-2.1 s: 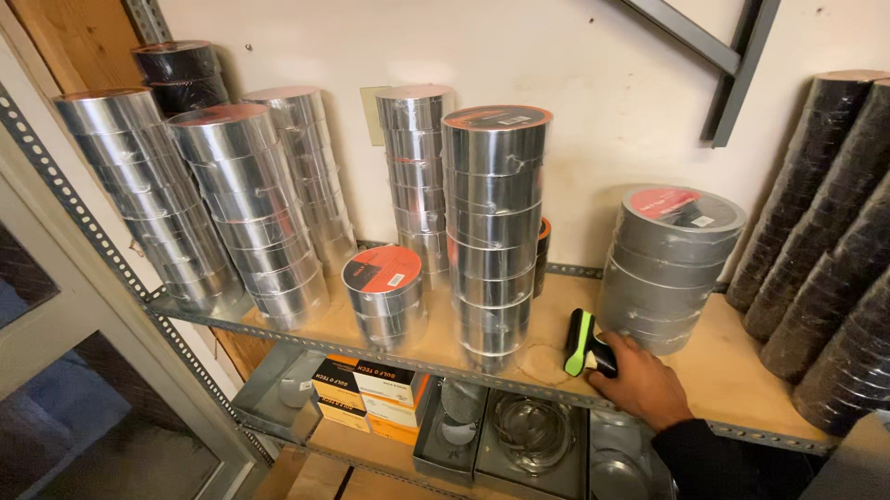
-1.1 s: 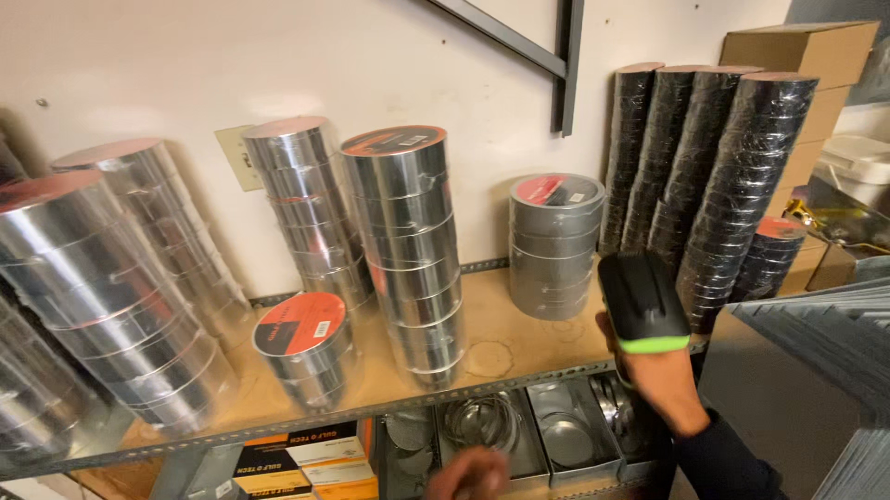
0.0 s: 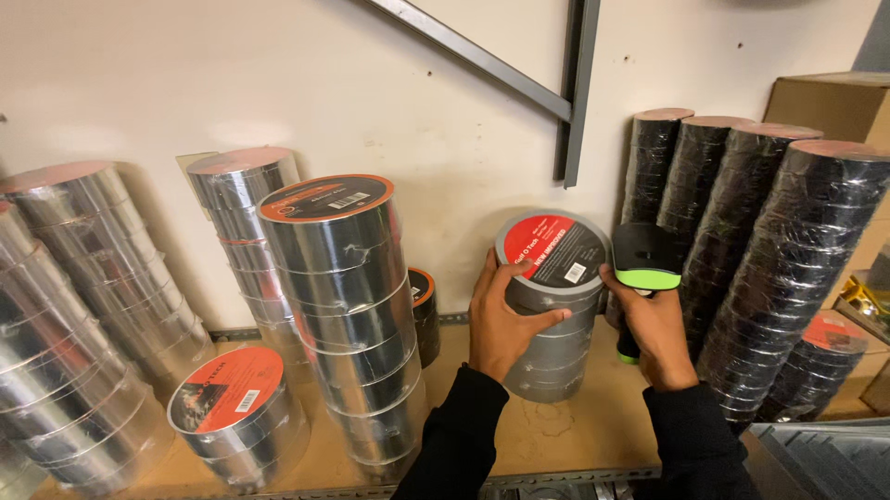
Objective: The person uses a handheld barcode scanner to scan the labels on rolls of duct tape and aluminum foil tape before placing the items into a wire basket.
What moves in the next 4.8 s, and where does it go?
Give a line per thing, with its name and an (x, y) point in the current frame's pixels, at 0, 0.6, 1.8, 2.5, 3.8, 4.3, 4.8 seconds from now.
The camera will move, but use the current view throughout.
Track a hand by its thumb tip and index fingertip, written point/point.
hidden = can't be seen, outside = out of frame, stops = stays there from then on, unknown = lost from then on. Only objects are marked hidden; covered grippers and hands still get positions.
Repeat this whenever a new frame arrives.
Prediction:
black and green barcode scanner: (645, 267) (668, 368) outside outside (650, 466) outside outside
gray duct tape roll with red and black label: (553, 261) (575, 314) (517, 374) (515, 381) (517, 428) outside outside
left hand: (569, 313)/(532, 261) (569, 341)/(486, 271) (500, 344)/(470, 343) (499, 348)/(483, 348) (494, 392)/(467, 361) outside outside
right hand: (601, 258)/(613, 275) (617, 353)/(633, 342) outside outside outside/(616, 487) outside outside

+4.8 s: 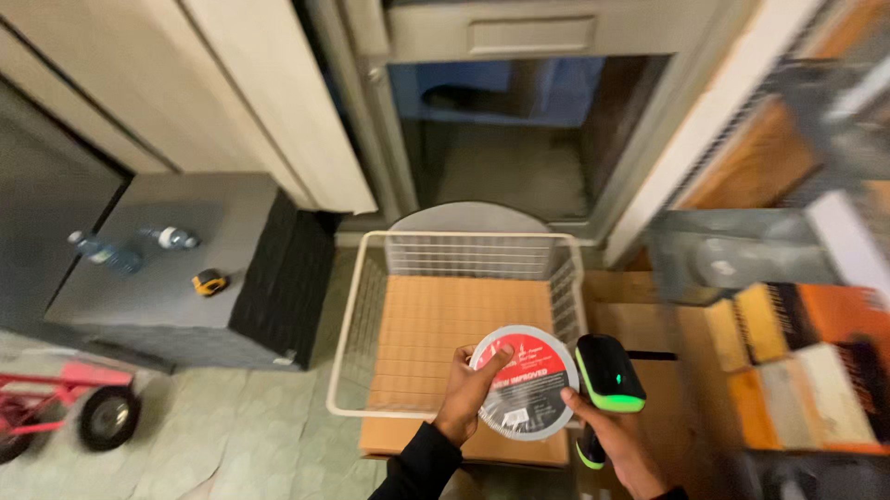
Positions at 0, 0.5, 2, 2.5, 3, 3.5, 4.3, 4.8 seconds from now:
black and green barcode scanner: (606, 382) (494, 323) (471, 285) (658, 382) outside hidden hidden hidden
gray duct tape roll with red and black label: (523, 382) (450, 340) (413, 293) stops
left hand: (508, 346)/(482, 354) (423, 302)/(415, 303) (428, 280)/(428, 281) (582, 296)/(588, 298) outside unknown
right hand: (564, 393)/(575, 385) (468, 334)/(476, 328) (452, 294)/(451, 295) (616, 385)/(613, 388) outside unknown

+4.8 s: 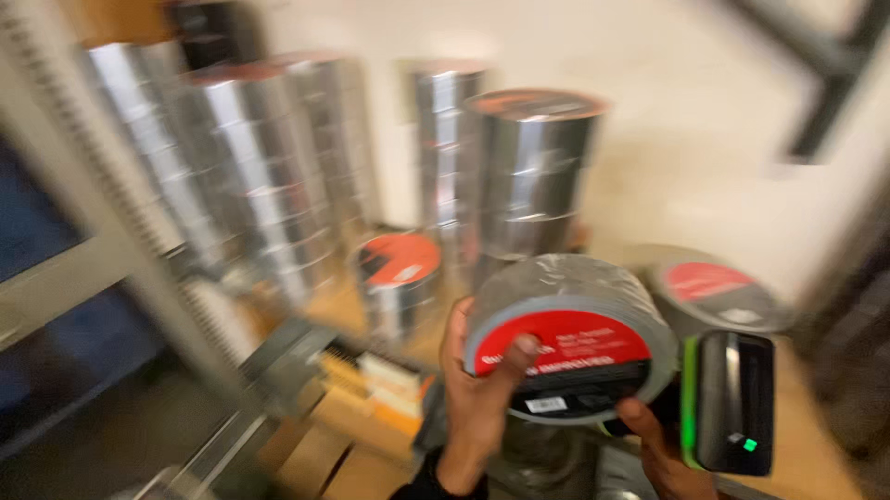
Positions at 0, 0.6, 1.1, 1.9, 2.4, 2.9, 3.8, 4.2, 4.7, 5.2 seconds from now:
black and green barcode scanner: (725, 403) (327, 426) outside outside outside outside outside outside outside outside
gray duct tape roll with red and black label: (570, 342) outside outside outside outside outside outside outside outside outside
left hand: (528, 339)/(497, 300) outside outside outside outside outside outside outside outside outside
right hand: (629, 402)/(660, 360) (295, 466)/(314, 458) outside outside outside outside outside outside outside outside

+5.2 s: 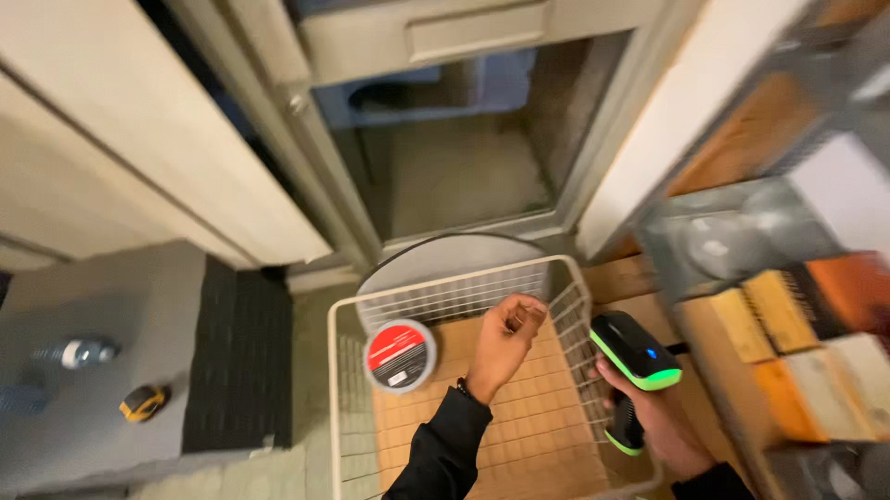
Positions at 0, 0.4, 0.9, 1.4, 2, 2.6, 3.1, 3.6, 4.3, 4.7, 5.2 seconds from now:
black and green barcode scanner: (633, 360) outside hidden hidden hidden hidden hidden hidden hidden hidden outside
left hand: (543, 308)/(547, 315) outside unknown
right hand: (600, 363)/(597, 358) outside unknown

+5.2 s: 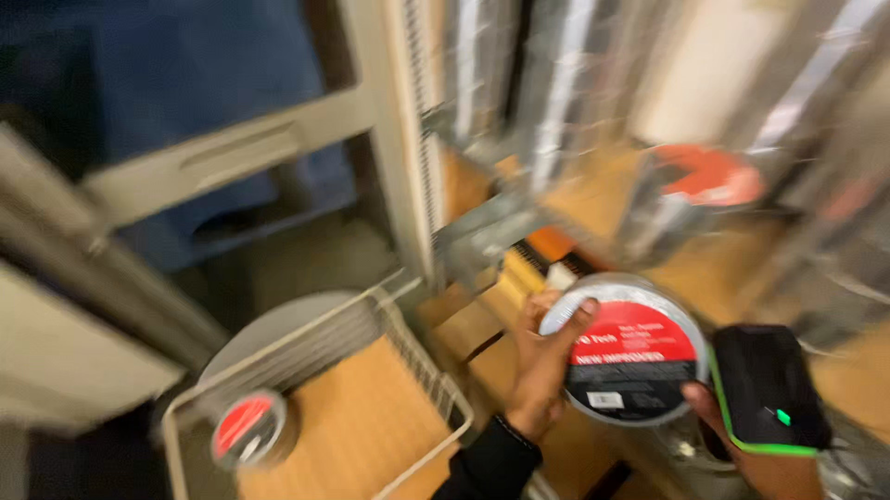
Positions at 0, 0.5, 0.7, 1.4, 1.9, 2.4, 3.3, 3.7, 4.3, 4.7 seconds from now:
black and green barcode scanner: (765, 392) (437, 365) (377, 382) (299, 388) (296, 390) (311, 371) (753, 401) outside outside outside
gray duct tape roll with red and black label: (626, 350) (366, 395) (317, 418) (258, 423) (256, 424) (251, 417) stops
left hand: (588, 304)/(570, 304) (319, 386)/(317, 392) (273, 414)/(282, 421) (236, 431)/(224, 441) (238, 433)/(223, 442) (266, 393)/(265, 390) (672, 342)/(678, 348) outside outside outside
right hand: (686, 385)/(722, 357) (411, 389)/(415, 379) (356, 408)/(362, 403) (277, 412)/(294, 405) (274, 414)/(293, 405) (283, 386)/(303, 391) (701, 405)/(700, 418) outside outside outside

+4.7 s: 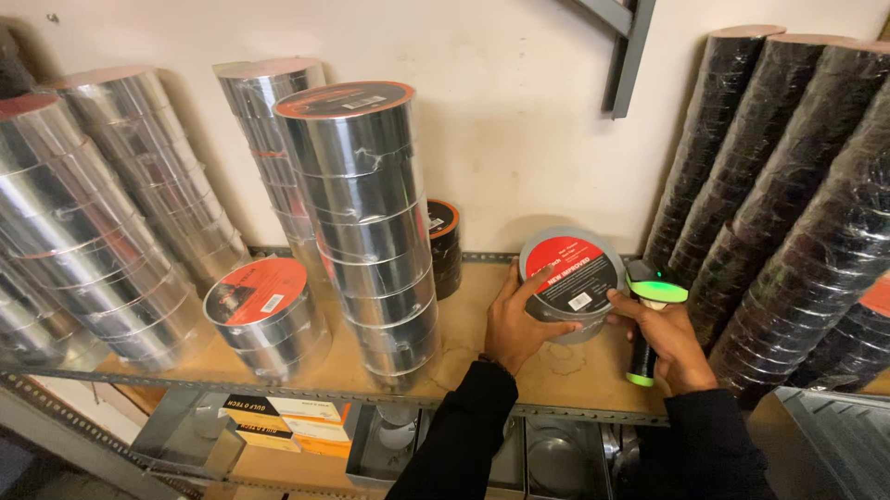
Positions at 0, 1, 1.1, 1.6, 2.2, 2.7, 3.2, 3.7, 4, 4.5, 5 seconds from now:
black and green barcode scanner: (652, 299) (661, 288) (654, 293) (642, 333) (673, 301) (680, 324) (407, 371) outside outside outside outside
gray duct tape roll with red and black label: (572, 276) (547, 273) (544, 272) (544, 275) (543, 280) (555, 316) (274, 422) outside outside outside outside
left hand: (580, 326)/(551, 262) (498, 270)/(505, 261) (497, 267)/(507, 261) (497, 269)/(507, 264) (495, 272)/(503, 259) (498, 294)/(506, 273) (199, 411)/(228, 379) outside outside outside outside
right hand: (597, 291)/(611, 300) (621, 310)/(623, 316) (628, 338)/(625, 338) (677, 378)/(648, 384) (647, 341)/(671, 360) (619, 330)/(633, 291) (360, 405)/(362, 345) outside outside outside outside

